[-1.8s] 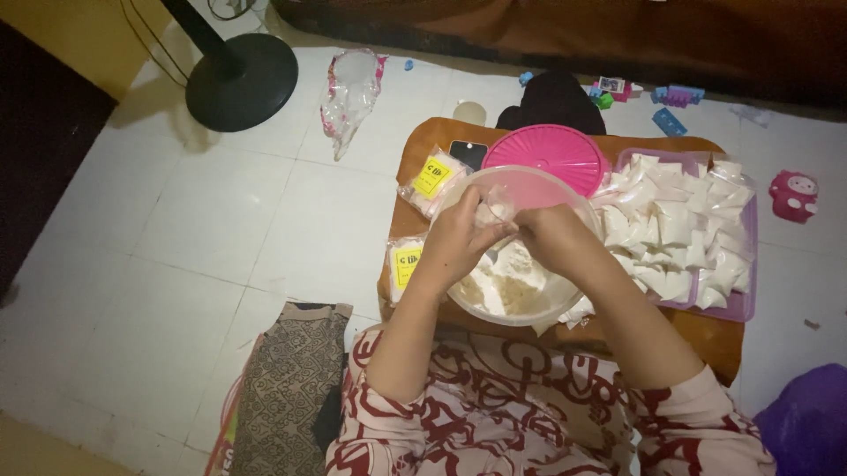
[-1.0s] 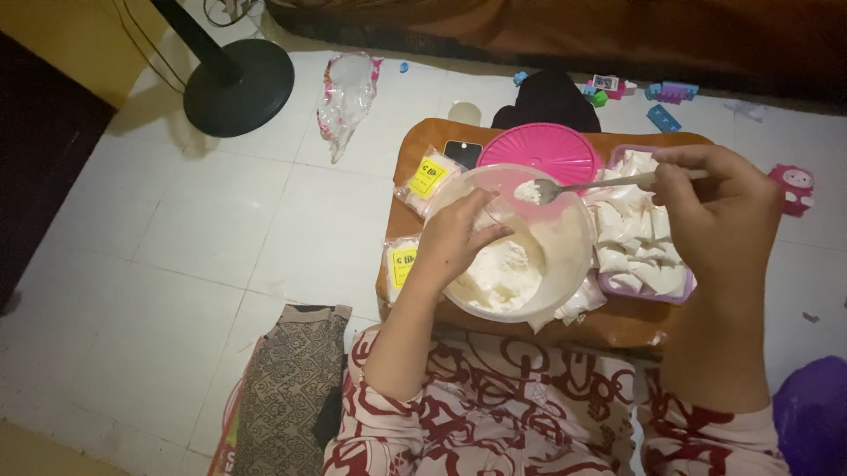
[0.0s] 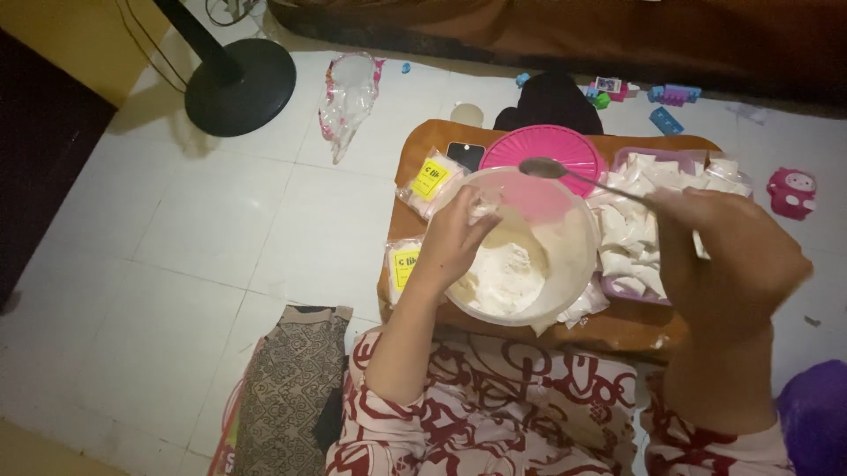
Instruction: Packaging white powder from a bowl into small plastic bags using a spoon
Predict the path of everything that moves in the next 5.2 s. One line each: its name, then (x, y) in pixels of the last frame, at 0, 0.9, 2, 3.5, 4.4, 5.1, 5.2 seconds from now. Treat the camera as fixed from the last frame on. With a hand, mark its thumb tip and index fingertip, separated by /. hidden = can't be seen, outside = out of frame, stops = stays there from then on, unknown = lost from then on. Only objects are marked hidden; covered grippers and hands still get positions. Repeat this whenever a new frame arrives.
metal spoon: (592, 184) (522, 220) (525, 218) (506, 225) (576, 192) (522, 218) (521, 219)
left hand: (496, 217)/(486, 201) (510, 222)/(489, 206) (509, 233)/(495, 197) (505, 209)/(479, 205) (510, 233)/(488, 206) (510, 220)/(488, 205) (509, 215)/(489, 206)
right hand: (663, 192)/(656, 200) (553, 212)/(548, 201) (560, 230)/(550, 222) (526, 217)/(522, 209) (633, 169)/(632, 155) (548, 217)/(538, 217) (554, 220)/(546, 218)

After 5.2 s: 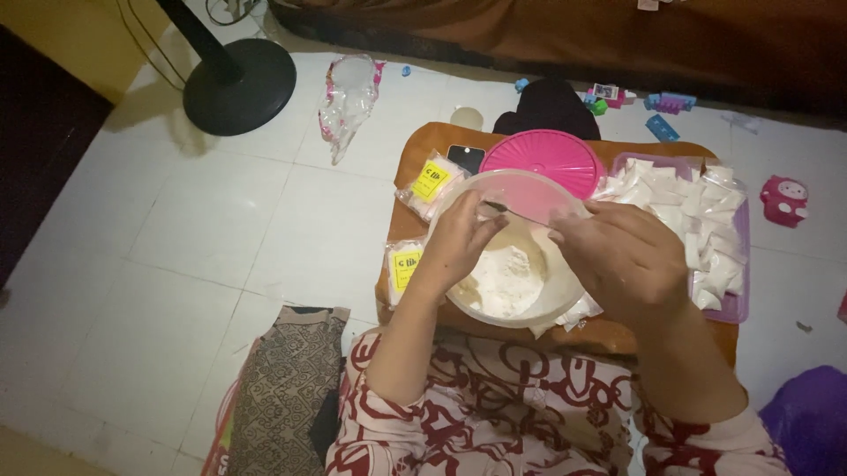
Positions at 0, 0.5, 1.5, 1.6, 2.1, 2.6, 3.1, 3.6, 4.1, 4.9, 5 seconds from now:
metal spoon: (527, 218) (579, 185) (517, 221) (531, 209) (586, 184) (589, 182) (589, 180) (548, 201) (531, 206) (505, 262) (504, 255)
left hand: (511, 216)/(491, 206) (489, 202)/(497, 196) (499, 203)/(479, 197) (500, 205)/(479, 196) (507, 221)/(487, 205) (507, 223)/(490, 197) (510, 225)/(490, 200) (513, 228)/(492, 205) (502, 213)/(499, 191) (508, 209)/(482, 193) (508, 211)/(480, 193)
right hand: (558, 219)/(551, 217) (642, 194)/(675, 194) (546, 213)/(540, 203) (568, 196)/(561, 186) (651, 170)/(645, 161) (656, 169)/(648, 156) (664, 167)/(661, 155) (596, 188)/(590, 187) (573, 243)/(570, 235) (519, 248)/(513, 246) (523, 238)/(513, 235)

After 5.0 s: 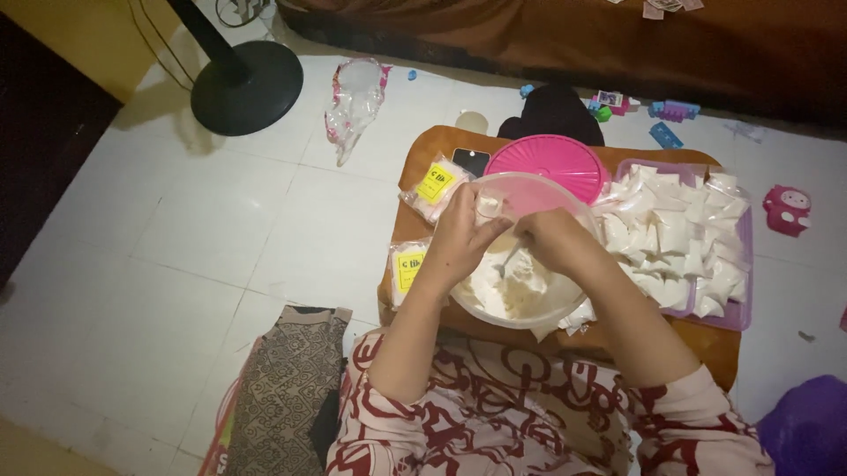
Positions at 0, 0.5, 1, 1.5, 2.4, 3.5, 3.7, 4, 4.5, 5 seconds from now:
metal spoon: (510, 258) (562, 195) (579, 192) (531, 221) (501, 249) (507, 253) stops
small clear plastic bag with white powder: (488, 206) (493, 208) (498, 209) (488, 209) (482, 204) (490, 209) (497, 208) (524, 204) (510, 218) (508, 216)
left hand: (517, 214)/(489, 195) (513, 222)/(495, 191) (514, 224)/(499, 198) (514, 215)/(496, 193) (510, 209)/(484, 196) (509, 221)/(486, 198) (506, 226)/(489, 201) (509, 230)/(500, 189) (495, 203)/(495, 210) (490, 202)/(493, 209)
right hand: (529, 241)/(519, 239) (618, 180)/(614, 168) (660, 176)/(656, 160) (583, 247)/(574, 244) (523, 238)/(514, 234) (495, 215)/(507, 211) (509, 211)/(514, 210) (541, 205)/(540, 204) (532, 217)/(529, 220) (530, 219)/(531, 220)

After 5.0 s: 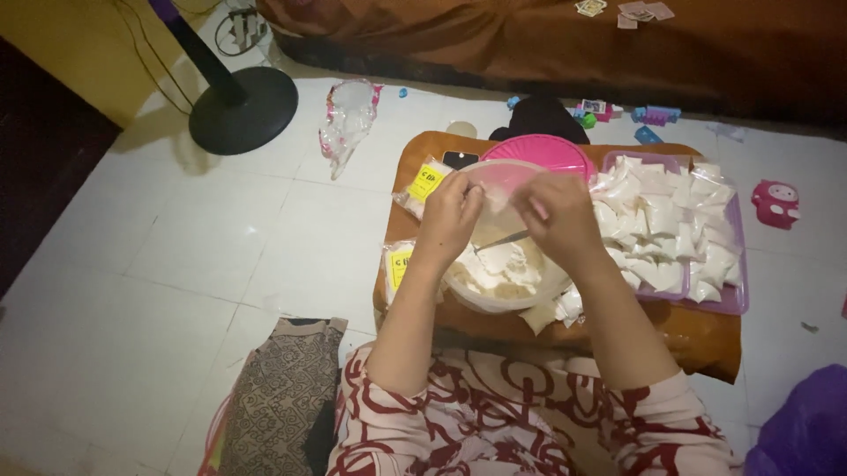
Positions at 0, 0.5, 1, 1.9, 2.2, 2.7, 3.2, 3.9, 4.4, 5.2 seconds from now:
small clear plastic bag with white powder: (495, 200) (498, 206) (498, 211) (501, 215) (499, 218) (498, 219) (495, 219) (710, 267) (702, 240) hidden
left hand: (477, 185)/(481, 194) (479, 185)/(481, 195) (480, 184)/(484, 195) (496, 203)/(491, 180) (496, 205)/(491, 182) (492, 210)/(481, 192) (495, 201)/(470, 187) (478, 197)/(462, 180) (475, 193)/(459, 181) (449, 184)/(429, 166)
right hand: (517, 202)/(518, 202) (517, 195)/(518, 195) (516, 202)/(520, 201) (516, 200)/(518, 201) (511, 201)/(514, 203) (504, 211)/(507, 210) (513, 202)/(517, 199) (744, 260)/(739, 252) (685, 246)/(705, 232) (495, 244)/(501, 228)

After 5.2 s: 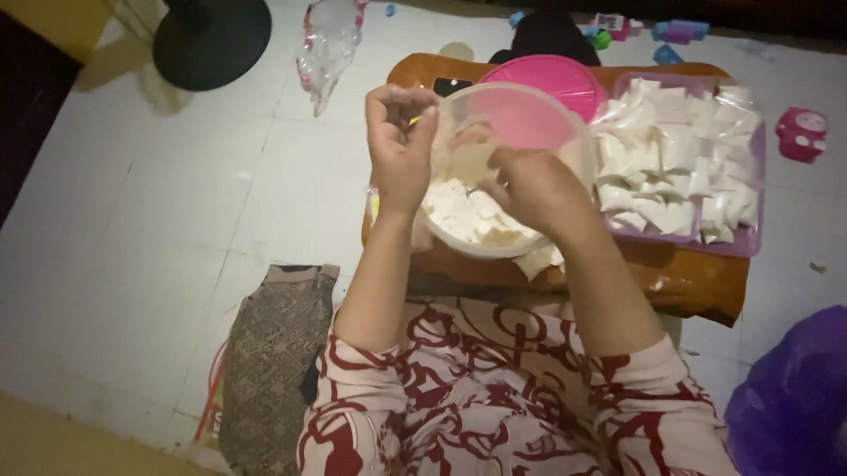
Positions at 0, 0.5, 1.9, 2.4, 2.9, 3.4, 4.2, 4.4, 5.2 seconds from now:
small empty clear plastic bag: hidden hidden (487, 132) (483, 133) (503, 135) (503, 138) (492, 140) (492, 143) (482, 139)
left hand: (432, 117)/(407, 95) (414, 199)/(400, 178) (452, 126)/(449, 108) (479, 130)/(464, 98) (500, 146)/(487, 121) (494, 152)/(482, 118) (486, 158)/(463, 131) (484, 155)/(463, 135) (489, 156)/(477, 106)
right hand: (488, 187)/(495, 169) (503, 163)/(512, 155) (514, 151)/(531, 100) (512, 147)/(529, 111) (505, 156)/(524, 112) (504, 160)/(517, 122) (513, 151)/(525, 125) (524, 150)/(518, 151) (520, 162)/(501, 148)

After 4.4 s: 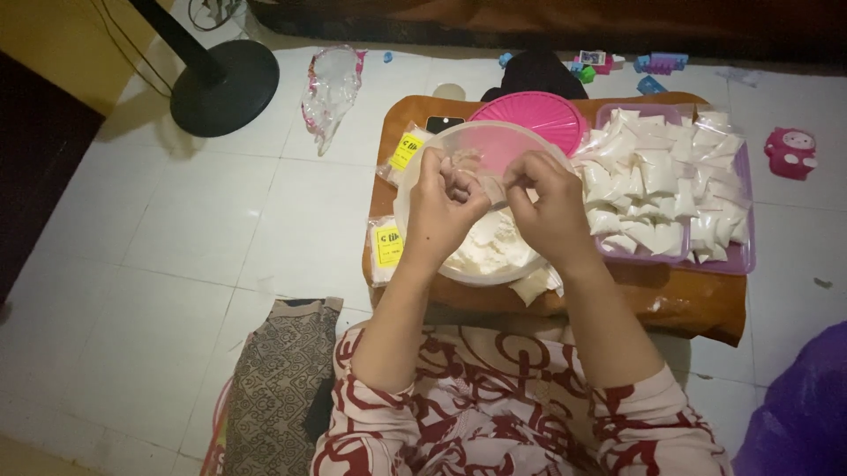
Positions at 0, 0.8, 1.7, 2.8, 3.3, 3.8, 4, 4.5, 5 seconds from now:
small empty clear plastic bag: (482, 178) (472, 175) (493, 170) (482, 191) (479, 194) (480, 188) (480, 186) (450, 166) (446, 164)
left hand: (476, 190)/(455, 172) (479, 191)/(465, 146) (477, 175)/(468, 166) (486, 211)/(477, 166) (498, 210)/(475, 179) (483, 210)/(476, 175) (487, 203)/(474, 172) (484, 169)/(450, 166) (482, 164)/(450, 165)
right hand: (513, 184)/(507, 185) (509, 195)/(491, 183) (525, 177)/(509, 192) (499, 182)/(483, 195) (496, 190)/(472, 188) (493, 195)/(477, 198) (495, 192)/(477, 194) (500, 210)/(498, 182) (501, 212)/(503, 212)

